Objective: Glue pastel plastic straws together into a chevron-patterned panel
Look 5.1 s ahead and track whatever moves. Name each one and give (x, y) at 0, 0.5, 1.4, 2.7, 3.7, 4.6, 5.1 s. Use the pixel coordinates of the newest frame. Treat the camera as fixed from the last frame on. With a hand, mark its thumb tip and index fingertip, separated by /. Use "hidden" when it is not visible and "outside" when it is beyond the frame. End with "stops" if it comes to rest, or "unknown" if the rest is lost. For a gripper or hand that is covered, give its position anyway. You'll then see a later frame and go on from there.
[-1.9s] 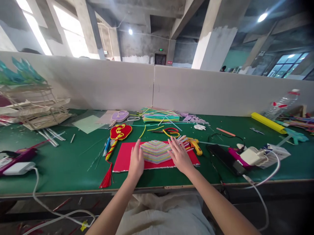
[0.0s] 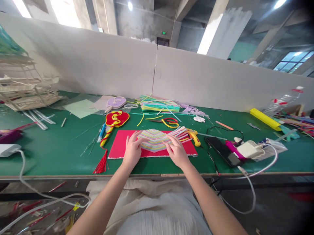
pastel chevron straw panel: (156, 140) (155, 140) (155, 140) (155, 137) (156, 129) (157, 131) (158, 131)
left hand: (138, 144)/(149, 140) (138, 147)/(147, 147) (137, 131)/(139, 130) (142, 131)/(139, 130) (139, 127)/(137, 126) (143, 131)/(145, 128) (146, 133)/(147, 128)
right hand: (168, 145)/(162, 142) (165, 149)/(160, 151) (165, 149)/(161, 152) (166, 148)/(161, 145) (167, 136)/(168, 132) stops

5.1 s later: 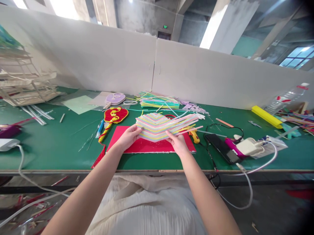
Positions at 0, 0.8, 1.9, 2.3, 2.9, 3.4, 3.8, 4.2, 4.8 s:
pastel chevron straw panel: (156, 127) (155, 132) (154, 137) stops
pale pink straw: hidden hidden hidden (157, 94) (155, 90) (161, 115) (168, 132) (169, 135) (165, 138)
left hand: (144, 129)/(145, 124) (143, 128)/(140, 121) (141, 130)/(140, 126) (139, 135)/(139, 126) (143, 140)/(142, 127) (145, 135)/(143, 127) (141, 133)/(142, 126) (139, 131)/(144, 125) (153, 142)/(156, 143)
right hand: (167, 132)/(168, 127) (181, 127)/(182, 129) (157, 103)/(154, 103) (151, 98)/(150, 98) (154, 90)/(152, 90) (162, 114)/(159, 114) (164, 131)/(161, 132) (163, 134)/(161, 135) (158, 141)/(156, 141)

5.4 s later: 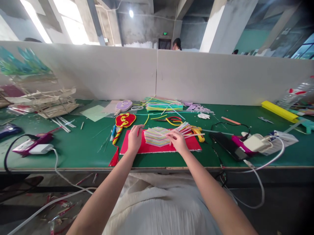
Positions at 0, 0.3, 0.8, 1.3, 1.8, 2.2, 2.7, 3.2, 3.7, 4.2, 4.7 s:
pale pink straw: (173, 136) (168, 139) (174, 141) (175, 139) (212, 130) (211, 136) (212, 123) (188, 124) (170, 143) stops
yellow hot glue gun: (199, 133) (199, 133) (199, 133) (199, 133) (199, 133) (199, 134) (201, 114) (185, 121) stops
left hand: (141, 128)/(144, 127) (140, 135)/(143, 132) (146, 138)/(145, 133) (146, 135)/(145, 131) (150, 139)/(151, 132) (150, 138)/(151, 132) (150, 138)/(151, 132) (146, 137)/(149, 130) (137, 135)/(138, 129) (137, 133)/(140, 136) (151, 146)/(153, 138)
right hand: (167, 137)/(166, 138) (164, 141)/(164, 142) (172, 140)/(172, 141) (171, 138)/(173, 138) (198, 129)/(201, 128) (196, 137)/(199, 137) (200, 121)/(202, 122) (182, 123)/(182, 125) (164, 143)/(165, 145) (164, 146)/(165, 147) (164, 146)/(165, 148)

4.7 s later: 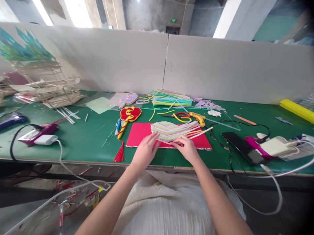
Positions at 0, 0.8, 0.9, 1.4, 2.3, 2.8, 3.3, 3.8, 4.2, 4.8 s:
left hand: (158, 142)/(160, 134) (170, 154)/(165, 141) (170, 153)/(165, 140) (170, 153)/(167, 141) (170, 153)/(166, 140) (170, 153)/(166, 141) (170, 153)/(166, 140) (169, 153)/(169, 142) stops
right hand: (172, 143)/(173, 145) (171, 143)/(173, 144) (171, 142)/(173, 144) (173, 142)/(174, 142) (170, 141)/(168, 142) (170, 141)/(168, 143) (171, 140)/(170, 142) (179, 139)/(180, 139) (183, 136)/(184, 139) (184, 136)/(183, 137)

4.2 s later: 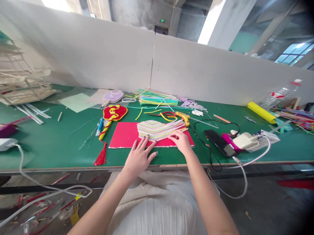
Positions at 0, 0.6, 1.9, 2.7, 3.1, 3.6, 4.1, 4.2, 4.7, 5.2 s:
yellow hot glue gun: (184, 117) (184, 117) (184, 117) (184, 129) (180, 130) (177, 131) (173, 132) stops
left hand: (155, 153)/(156, 141) (155, 152)/(156, 141) (143, 128)/(144, 128) (153, 139)/(153, 139) (153, 140)/(153, 140) (152, 137)/(153, 137) stops
right hand: (169, 136)/(169, 138) (170, 136)/(169, 136) (184, 117)/(187, 116) (184, 134)/(188, 132) (178, 138)/(185, 133) (176, 136)/(182, 132) (174, 139)/(177, 135) stops

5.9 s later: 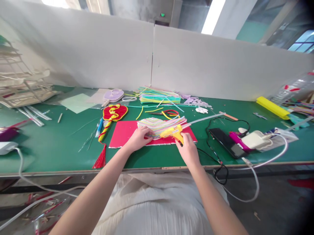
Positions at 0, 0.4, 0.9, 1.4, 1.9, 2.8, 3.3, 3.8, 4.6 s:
yellow hot glue gun: (174, 133) (174, 133) (174, 132) (176, 132) (177, 132) (180, 132) (179, 132) (181, 132) (183, 132)
right hand: (178, 140)/(178, 134) (177, 139)/(178, 134) (178, 140)/(178, 134) (179, 139)/(180, 134) (181, 139)/(181, 134) (184, 140)/(185, 135) (183, 139)/(183, 134) (185, 140)/(185, 135) (186, 140)/(187, 135)

